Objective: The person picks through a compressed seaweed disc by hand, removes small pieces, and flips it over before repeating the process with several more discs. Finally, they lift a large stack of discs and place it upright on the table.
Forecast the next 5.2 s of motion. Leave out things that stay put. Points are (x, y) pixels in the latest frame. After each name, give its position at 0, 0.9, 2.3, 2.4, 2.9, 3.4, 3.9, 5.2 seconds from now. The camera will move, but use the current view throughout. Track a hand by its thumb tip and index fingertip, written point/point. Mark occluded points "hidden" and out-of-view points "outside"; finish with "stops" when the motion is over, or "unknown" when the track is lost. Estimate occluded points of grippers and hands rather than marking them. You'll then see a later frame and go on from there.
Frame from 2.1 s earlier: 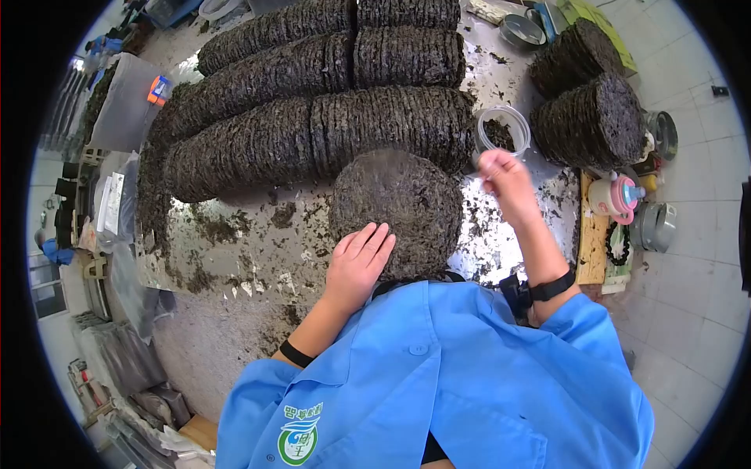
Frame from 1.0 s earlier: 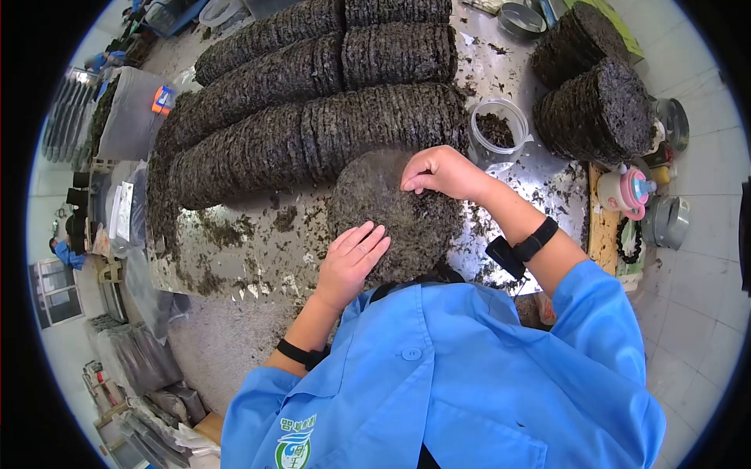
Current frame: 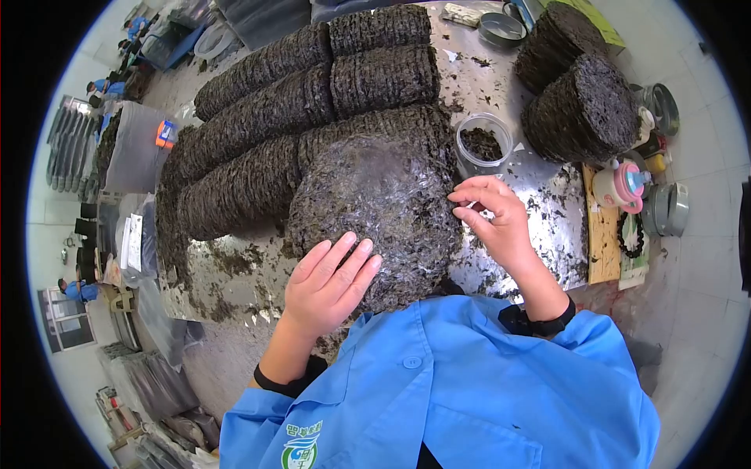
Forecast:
round dark seaweed disc: (375, 223) (378, 244) (409, 209) (416, 211) (398, 203) (392, 215) (370, 207) (524, 221)
left hand: (363, 273)/(374, 262) (394, 310)/(407, 294) (351, 253)/(350, 224) (350, 256)/(351, 228) (323, 272)/(322, 254) (336, 277)/(331, 260) (321, 260)/(314, 237) (290, 267)/(280, 234)
right hand: (459, 211)/(455, 196) (439, 240)/(447, 235) (467, 259)/(463, 230) (464, 267)/(461, 238) (402, 285)/(395, 269) (391, 258)/(397, 256) (512, 150)/(512, 144) (417, 267)/(421, 239)

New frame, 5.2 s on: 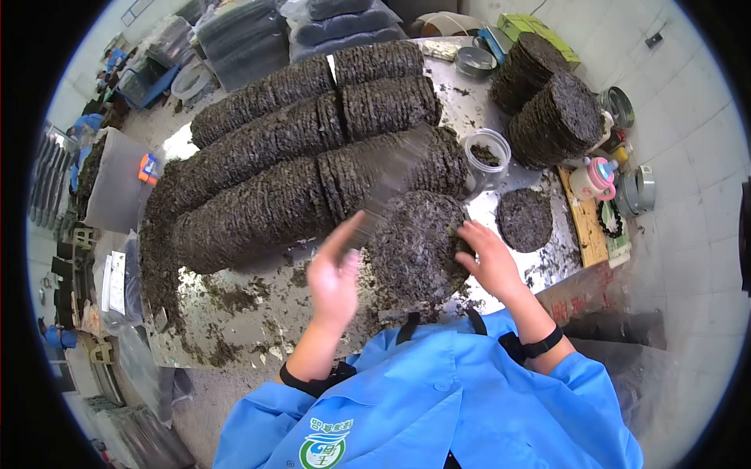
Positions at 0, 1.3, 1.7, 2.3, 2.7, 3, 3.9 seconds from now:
round dark seaweed disc: (387, 188) (428, 228) (436, 218) (428, 191) (508, 190) (532, 214) (522, 219)
left hand: (365, 253)/(353, 221) (372, 237)/(374, 209) (392, 232)/(389, 209) (369, 209)/(373, 192) (428, 223)/(407, 191) (424, 304)/(434, 257) (418, 299)/(429, 259)
right hand: (461, 255)/(463, 229) (473, 222)/(466, 196) (435, 218)/(430, 204) (505, 144)/(505, 136) (550, 208)/(550, 192) (533, 240)/(537, 219) (450, 268)/(447, 262)

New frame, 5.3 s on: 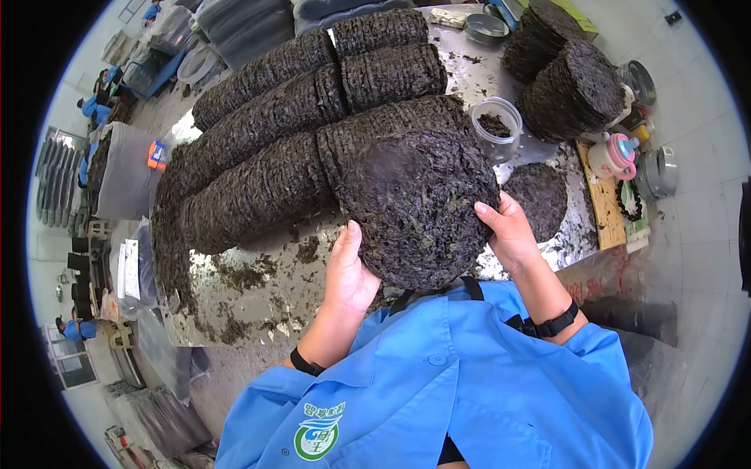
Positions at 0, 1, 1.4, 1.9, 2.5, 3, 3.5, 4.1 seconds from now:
round dark seaweed disc: (421, 210) (423, 223) (423, 223) (392, 175) (456, 193) (543, 205) stops
round dark seaweed disc: hidden hidden hidden hidden hidden (429, 222) (400, 181) (426, 204)
left hand: (352, 222)/(368, 207) (410, 279)/(419, 255) (410, 278)/(419, 251) (318, 199)/(331, 187) (372, 221)/(375, 204) (412, 278)/(426, 231) (343, 216)/(345, 196) (364, 223)/(377, 210)
right hand: (475, 205)/(468, 188) (444, 227)/(440, 215) (426, 229)/(429, 224) (452, 183)/(443, 163) (509, 201)/(507, 182) (572, 226)/(584, 223) (476, 202)/(475, 174) (475, 207)/(470, 188)

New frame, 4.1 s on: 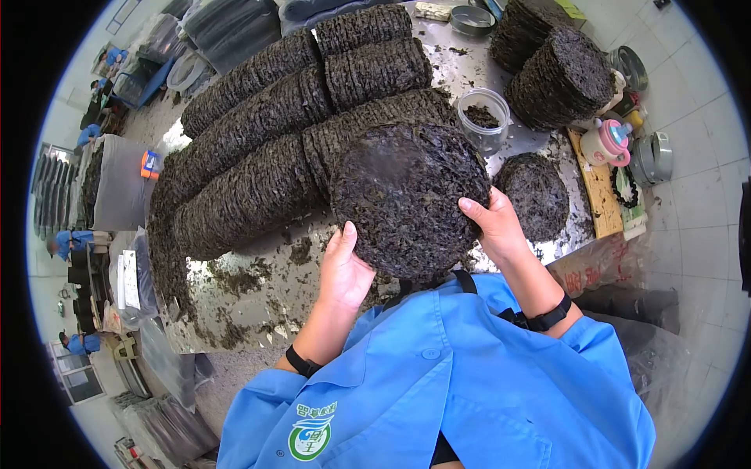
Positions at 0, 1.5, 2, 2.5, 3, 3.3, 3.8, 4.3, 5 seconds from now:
round dark seaweed disc: (410, 200) (535, 199) (535, 199) hidden hidden hidden hidden hidden hidden
round dark seaweed disc: hidden (418, 228) (426, 203) (530, 178) (534, 196) (534, 196) (534, 196) (534, 196) hidden
round dark seaweed disc: hidden hidden hidden (420, 220) (420, 220) (420, 220) (364, 183) (397, 201) (512, 187)
left hand: (348, 223)/(361, 209) (360, 245)/(373, 227) (393, 237)/(393, 230) (413, 276)/(420, 229) (422, 276)/(422, 229) (430, 273)/(422, 223) (322, 213)/(321, 200) (346, 225)/(350, 209) (429, 272)/(410, 214)
right hand: (460, 200)/(454, 181) (478, 210)/(479, 175) (476, 219)/(470, 199) (564, 198)/(564, 186) (459, 227)/(466, 202) (465, 224)/(470, 198) (459, 190)/(453, 174) (456, 196)/(452, 182) (561, 201)/(558, 191)

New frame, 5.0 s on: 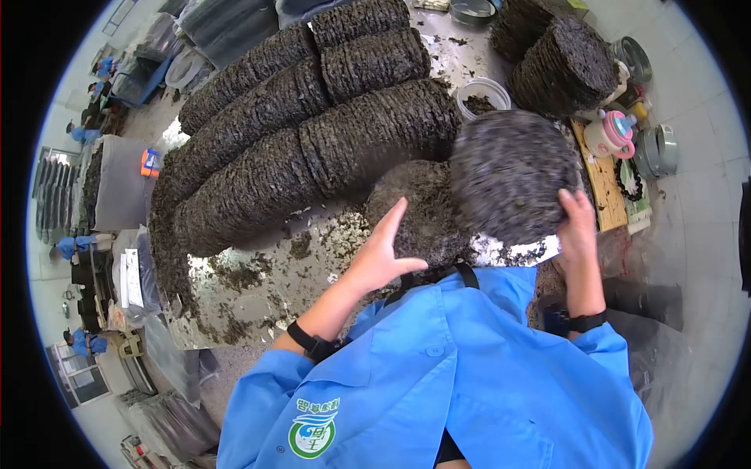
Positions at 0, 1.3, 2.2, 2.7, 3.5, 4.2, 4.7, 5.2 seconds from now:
round dark seaweed disc: (513, 176) (537, 185) stops
round dark seaweed disc: (419, 215) (372, 177) (412, 198) (404, 197) (380, 187) (411, 209) stops
left hand: (426, 263)/(407, 203) (318, 212)/(324, 196) (355, 218)/(359, 203) (351, 219)/(355, 203) (329, 210)/(331, 195) (445, 238)/(447, 195) stops
right hand: (563, 190)/(560, 180) (448, 216)/(441, 202) (481, 191)/(483, 166) (477, 187)/(484, 169) (459, 154)/(450, 153) (456, 195)/(459, 194) (461, 192)/(461, 193) (488, 133)/(489, 130)

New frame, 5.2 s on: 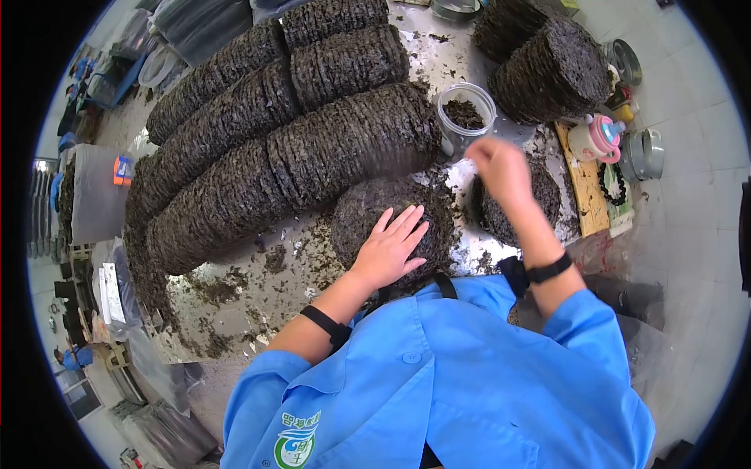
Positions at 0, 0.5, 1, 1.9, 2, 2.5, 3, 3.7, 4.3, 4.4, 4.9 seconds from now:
round dark seaweed disc: (390, 232) (390, 232) (390, 232) (509, 199) (528, 197) (520, 201) (520, 201) (520, 201) (520, 201) hidden hidden
round dark seaweed disc: hidden hidden hidden (395, 232) (395, 232) (395, 232) (395, 232) (362, 217) (429, 208) (491, 189) (521, 203)
right hand: (473, 153)/(473, 149) (438, 212)/(444, 213) (468, 190)/(468, 177) (558, 219)/(562, 199) (568, 217)/(570, 201) (445, 234)/(450, 211) (437, 221)/(443, 198) (418, 223)/(416, 213) (490, 220)/(486, 205) (540, 212)/(538, 200) (446, 243)/(451, 221)

